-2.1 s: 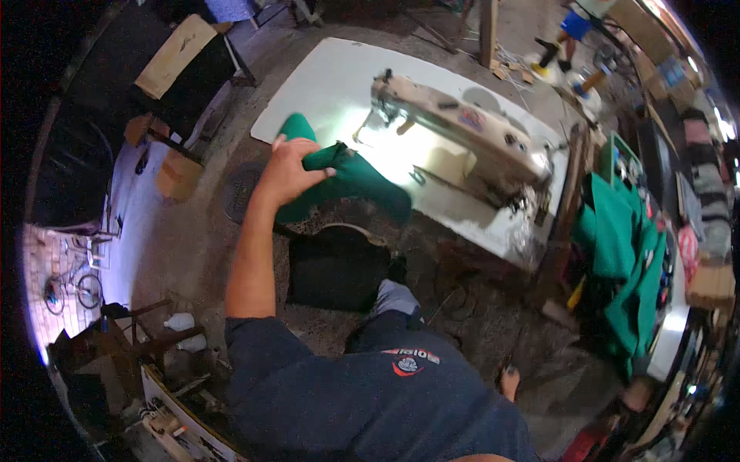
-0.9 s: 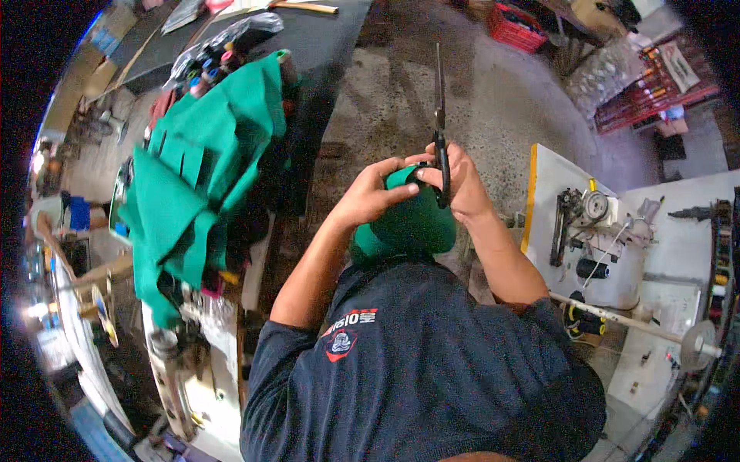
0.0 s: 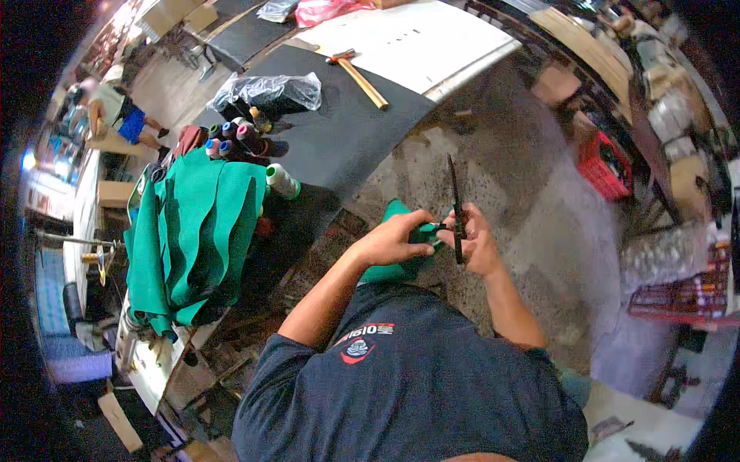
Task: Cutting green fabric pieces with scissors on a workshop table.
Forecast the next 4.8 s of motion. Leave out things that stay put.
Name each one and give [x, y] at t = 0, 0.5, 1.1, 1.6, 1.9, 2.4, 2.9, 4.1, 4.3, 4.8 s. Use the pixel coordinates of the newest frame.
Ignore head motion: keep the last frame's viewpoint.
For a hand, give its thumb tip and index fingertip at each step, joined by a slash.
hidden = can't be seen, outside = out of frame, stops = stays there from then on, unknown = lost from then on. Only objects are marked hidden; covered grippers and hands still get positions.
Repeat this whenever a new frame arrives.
black scissors: [457, 214] [508, 113] outside [425, 4] [444, 55] [454, 42] [450, 36] [476, 46] [476, 48] [475, 54]
green fabric piece with black strip: [399, 248] [468, 137] [461, 19] [388, 19] [406, 83] [406, 59] [417, 51] [439, 31] stops
left hand: [431, 248]/[431, 227] [452, 134]/[459, 116] outside outside [414, 41]/[418, 38] [440, 49]/[442, 41] [443, 41]/[440, 44] [458, 22]/[452, 25] stops
right hand: [440, 236]/[452, 217] [496, 128]/[506, 114] [471, 7]/outside [422, 15]/[421, 11] [441, 66]/[445, 67] [445, 49]/[451, 47] [445, 44]/[449, 43] [480, 50]/[475, 54] [479, 53]/[475, 56] [478, 61]/[479, 63]

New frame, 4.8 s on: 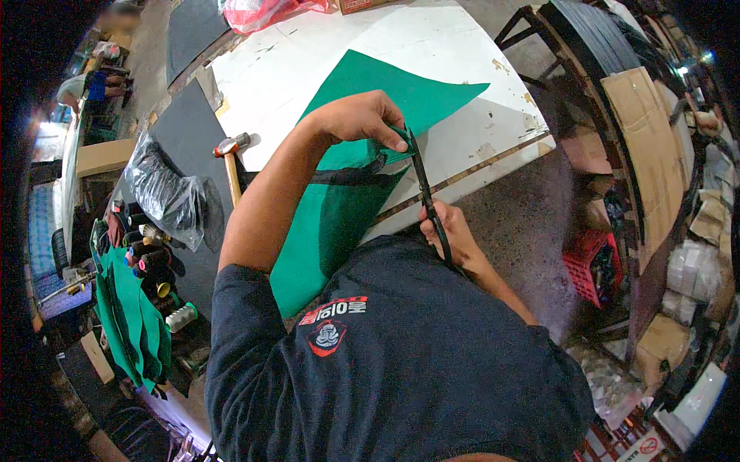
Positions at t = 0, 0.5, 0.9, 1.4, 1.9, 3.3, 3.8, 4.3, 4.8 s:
black scissors: [427, 196] [428, 200] [429, 204] [431, 200] [429, 204] [530, 190] [505, 124] [507, 106] [511, 116]
green fabric piece with black strip: [347, 177] [350, 178] [352, 178] [354, 178] [354, 180] [355, 169] [354, 167] [232, 150] [269, 189]
left hand: [402, 150]/[391, 143] [406, 155]/[394, 146] [406, 157]/[395, 148] [409, 159]/[402, 152] [409, 161]/[397, 153] [326, 201]/[324, 157] [342, 172]/[341, 165] [88, 205]/[99, 188] [253, 198]/[219, 182]
right hand: [415, 225]/[423, 220] [416, 229]/[432, 225] [417, 229]/[428, 227] [419, 230]/[427, 224] [410, 237]/[426, 224] [517, 196]/[520, 200] [504, 146]/[513, 144] [501, 119]/[514, 109] [392, 191]/[389, 154]

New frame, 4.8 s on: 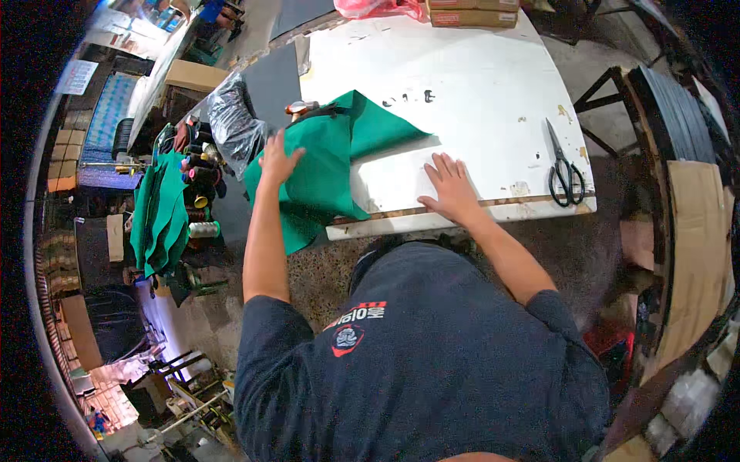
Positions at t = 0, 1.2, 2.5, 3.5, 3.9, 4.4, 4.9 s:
green fabric piece with black strip: [324, 156] [235, 24] [347, 60] stops
green fabric piece with striped handle: hidden hidden [132, 226] [140, 211] [114, 214] [189, 201] [298, 189]
left hand: [304, 156]/[283, 132] outside [342, 348]/[342, 350] [150, 245]/[146, 249] [103, 217]/[101, 216] [219, 209]/[217, 209] [300, 214]/[285, 203]
right hand: [422, 196]/[433, 162] [465, 221]/[486, 208] [368, 158]/[368, 139] [496, 235]/[503, 238] [506, 188]/[516, 194] [308, 182]/[314, 172] [378, 177]/[375, 176]

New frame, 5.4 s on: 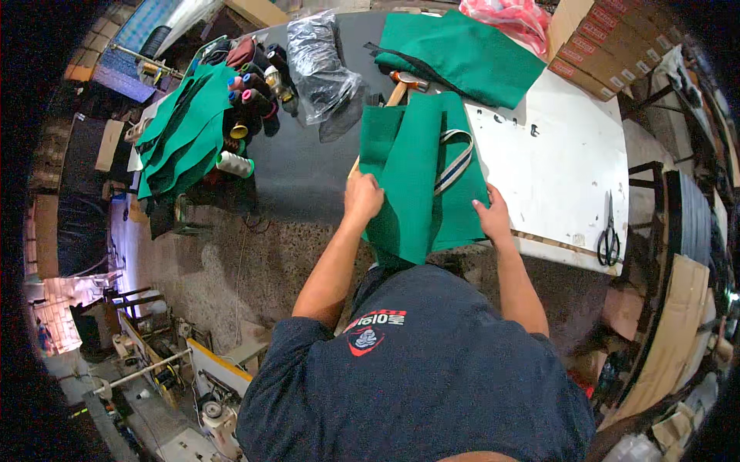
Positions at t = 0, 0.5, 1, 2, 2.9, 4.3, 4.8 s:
black scissors: [609, 231] [609, 231] [609, 231] [609, 231] [604, 204] [540, 208] [541, 212]
green fabric piece with striped handle: [422, 173] [411, 168] [440, 169] [523, 204] [527, 182] [533, 177] [535, 176]
left hand: [386, 192]/[375, 189] [387, 118]/[376, 112] [448, 182]/[452, 178] [504, 181]/[511, 164] [514, 155]/[521, 147] [537, 169]/[549, 155] [539, 166]/[550, 152]
right hand: [474, 203]/[483, 184] [475, 207]/[488, 189] [493, 178]/[483, 170] [571, 224]/[577, 216] [600, 218]/[585, 210] [529, 227]/[528, 225] [523, 228]/[531, 234]

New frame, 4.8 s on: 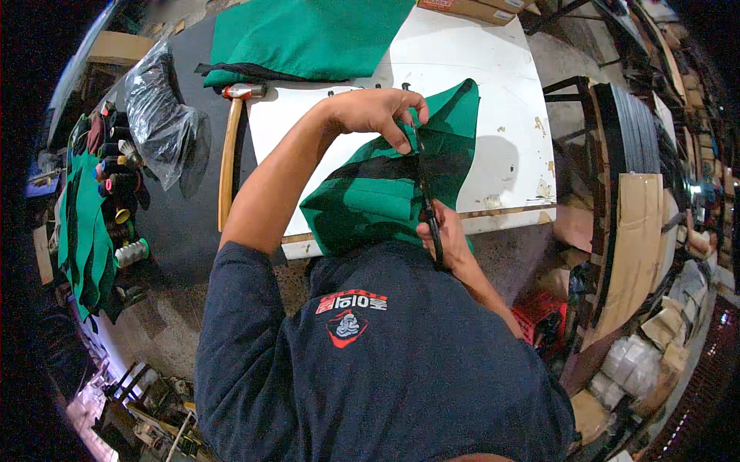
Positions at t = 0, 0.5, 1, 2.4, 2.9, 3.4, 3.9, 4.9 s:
black scissors: [427, 201] [426, 200] [426, 203] [428, 198] [425, 204] [453, 203] [542, 241] [533, 280]
green fabric piece with striped handle: [393, 181] [392, 179] [393, 184] [398, 179] [397, 181] [388, 175] [407, 166] [569, 185]
left hand: [404, 154]/[421, 124] [407, 149]/[422, 118] [413, 156]/[425, 125] [408, 154]/[424, 125] [410, 157]/[427, 127] [405, 146]/[410, 100] [369, 147]/[369, 128] [611, 168]/[621, 158]
right hand: [410, 225]/[425, 223] [411, 224]/[428, 228] [408, 224]/[421, 221] [404, 222]/[414, 217] [401, 227]/[412, 212] [450, 210]/[436, 214] [539, 239]/[533, 239] [513, 297]/[510, 294]

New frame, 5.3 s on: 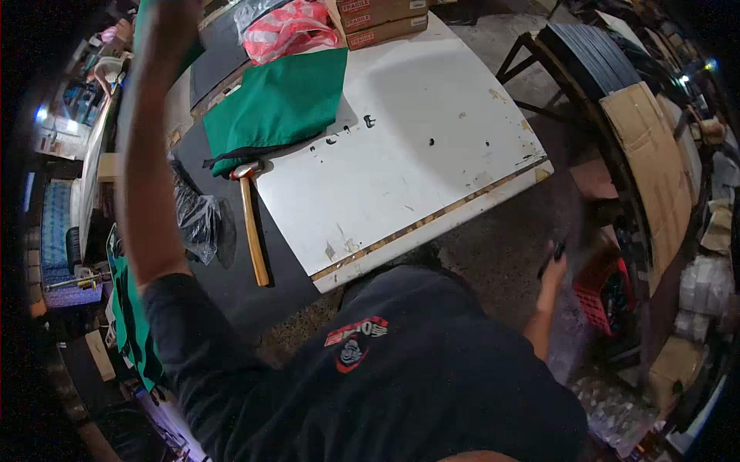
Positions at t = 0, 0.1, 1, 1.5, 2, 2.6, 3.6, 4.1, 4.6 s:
black scissors: [555, 248] [539, 198] [386, 192] stops
green fabric piece with striped handle: [173, 32] [159, 60] [244, 117] stops
folded green fabric piece with black strip: hidden hidden hidden [127, 385] [117, 364] [114, 345] [116, 350] [108, 337] [78, 354]
left hand: [192, 26]/[187, 23] [204, 70]/[203, 57] [285, 301]/[273, 298] [198, 372]/[192, 378] [122, 354]/[115, 360] [122, 324]/[113, 317] [122, 333]/[114, 329] [99, 348]/[101, 352] unknown
right hand: [548, 250]/[555, 254] [528, 207]/[540, 204] [433, 145]/[432, 122] [505, 144]/[513, 131] [529, 189]/[537, 195] [518, 214]/[526, 222] [483, 235]/[491, 243] [497, 237]/[503, 242] [534, 151]/[536, 145]

